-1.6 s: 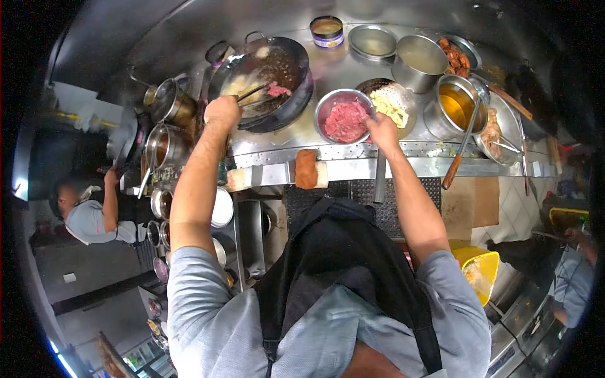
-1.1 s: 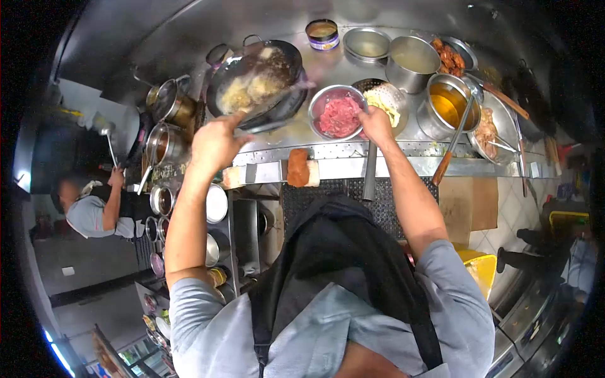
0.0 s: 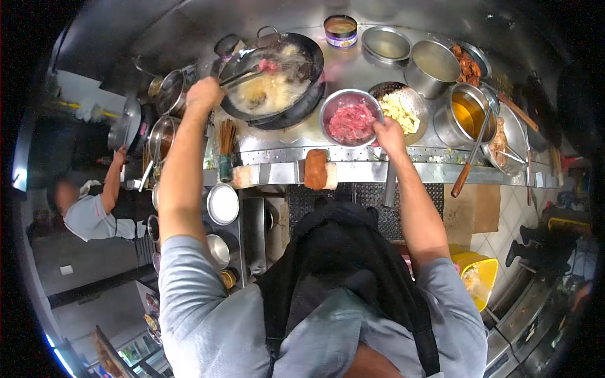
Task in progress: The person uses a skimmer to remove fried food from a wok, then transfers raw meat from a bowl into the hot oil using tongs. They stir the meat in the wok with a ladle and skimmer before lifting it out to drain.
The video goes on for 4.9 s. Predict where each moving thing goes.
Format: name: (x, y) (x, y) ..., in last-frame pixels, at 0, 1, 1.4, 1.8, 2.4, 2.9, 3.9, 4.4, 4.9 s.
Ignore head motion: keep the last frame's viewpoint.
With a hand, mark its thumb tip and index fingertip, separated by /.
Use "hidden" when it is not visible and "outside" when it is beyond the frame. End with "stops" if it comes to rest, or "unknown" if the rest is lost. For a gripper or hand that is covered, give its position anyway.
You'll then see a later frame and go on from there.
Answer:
metal tongs: (240, 77) (318, 128) (267, 87) (262, 81) (324, 127) (308, 123) (227, 72) (313, 116) (270, 102)
small steel mixing bowl: (352, 118) (362, 119) (343, 111) (356, 116) (366, 123) (350, 117) (355, 113) (356, 112) (339, 108)
batch of sliced meat: (351, 122) (369, 126) (343, 115) (357, 119) (369, 125) (357, 124) (353, 114) (355, 113) (339, 106)
left hand: (225, 92)/(218, 85) (290, 142)/(289, 123) (232, 105)/(228, 84) (245, 92)/(239, 85) (296, 139)/(302, 110) (275, 137)/(276, 116) (218, 94)/(210, 89) (287, 133)/(290, 109) (237, 121)/(234, 99)
right hand: (373, 120)/(373, 125) (384, 120)/(385, 125) (365, 113)/(367, 117) (377, 119)/(376, 124) (390, 123)/(388, 128) (375, 117)/(377, 123) (379, 118)/(376, 120) (381, 114)/(381, 118) (363, 107)/(363, 112)

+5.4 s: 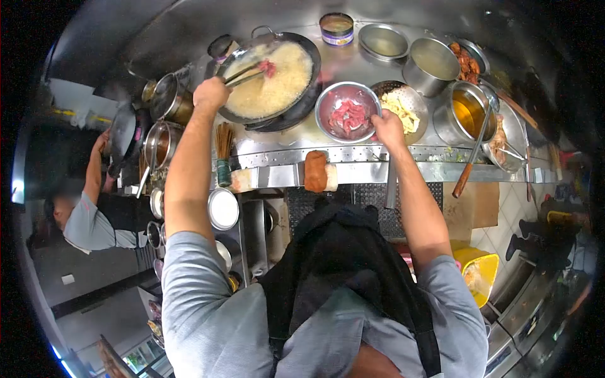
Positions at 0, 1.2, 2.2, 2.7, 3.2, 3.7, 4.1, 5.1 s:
metal tongs: (242, 75) (262, 95) (292, 115) (310, 132) (247, 91) (263, 97) (315, 172) (323, 180)
small steel mixing bowl: (348, 112) (352, 114) (363, 116) (366, 120) (343, 105) (368, 119) (352, 211) (392, 371)
batch of sliced meat: (348, 116) (330, 120) (345, 117) (351, 122) (273, 81) hidden hidden hidden
left hand: (229, 90)/(222, 83) (239, 120)/(234, 100) (276, 143)/(267, 120) (291, 158)/(283, 139) (230, 114)/(225, 103) (244, 141)/(233, 125) (276, 212)/(270, 196) (298, 243)/(299, 240)
right hand: (373, 116)/(373, 120) (366, 109)/(366, 112) (373, 105)/(377, 105) (373, 109)/(376, 108) (368, 102)/(372, 104) (384, 113)/(384, 112) (381, 172)/(378, 167) (413, 354)/(412, 349)

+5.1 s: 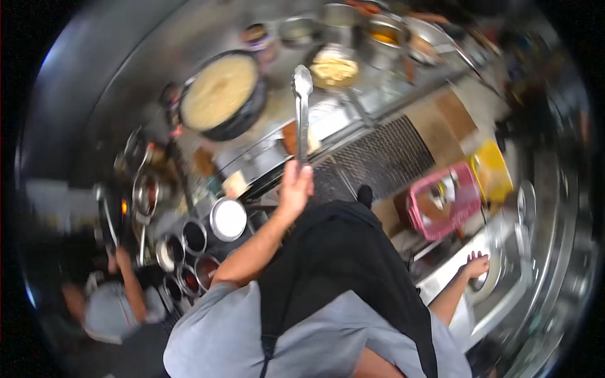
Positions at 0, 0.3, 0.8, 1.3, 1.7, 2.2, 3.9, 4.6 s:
metal tongs: (302, 115) (254, 158) (231, 170) (233, 171) stops
small steel mixing bowl: (480, 272) hidden hidden hidden hidden (486, 331) hidden hidden
perforated steel skimmer: (334, 68) (334, 68) (334, 68) (333, 68) (304, 58) (243, 297) (297, 82) (332, 65)
pale yellow fried food pieces: (334, 70) (334, 70) (334, 70) (334, 70) (305, 59) (239, 296) hidden hidden
left hand: (308, 167)/(307, 168) (264, 165)/(272, 168) (243, 177)/(249, 185) (257, 179)/(246, 177) (346, 227)/(346, 226) (360, 260)/(355, 258) unknown
right hand: (485, 250)/(481, 247) (296, 191)/(298, 185) (297, 165)/(295, 159) (352, 108)/(351, 112) (381, 99)/(377, 95) (336, 257)/(324, 258) (363, 130)/(357, 124) (361, 104)/(360, 106)

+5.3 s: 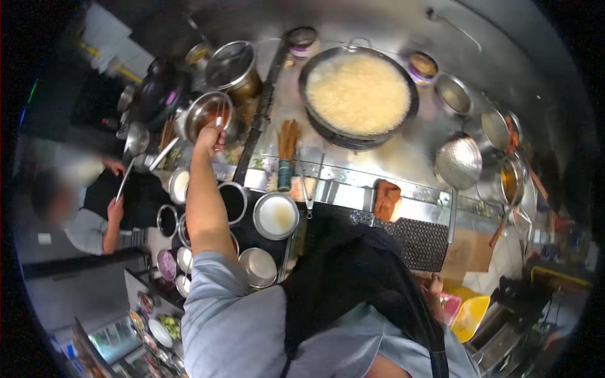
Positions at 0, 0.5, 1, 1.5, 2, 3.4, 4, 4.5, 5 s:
batch of sliced meat: hidden hidden hidden hidden (369, 108) (355, 107) (339, 101) (348, 110) hidden
wire mesh strainer: (230, 64) (308, 55) (329, 90) (342, 96) (344, 95) (340, 89) (330, 85) (333, 86) (319, 59)
long ladle with wooden handle: (509, 210) (509, 210) (513, 202) (518, 193) (414, 145) (403, 156) (389, 158) (437, 171) (438, 159)
left hand: (223, 125)/(225, 124) (271, 131)/(270, 117) (308, 156)/(312, 155) (330, 168)/(323, 153) (319, 183)/(321, 175) (328, 177)/(328, 168) (317, 175)/(317, 163) (303, 181)/(302, 165) (289, 162)/(287, 145)
right hand: (434, 273)/(431, 274) (499, 250)/(493, 249) (498, 218)/(497, 218) (486, 239)/(487, 231) (412, 195)/(415, 179) (402, 199)/(400, 183) (406, 218)/(401, 199) (432, 224)/(436, 203) (434, 226)/(437, 206)

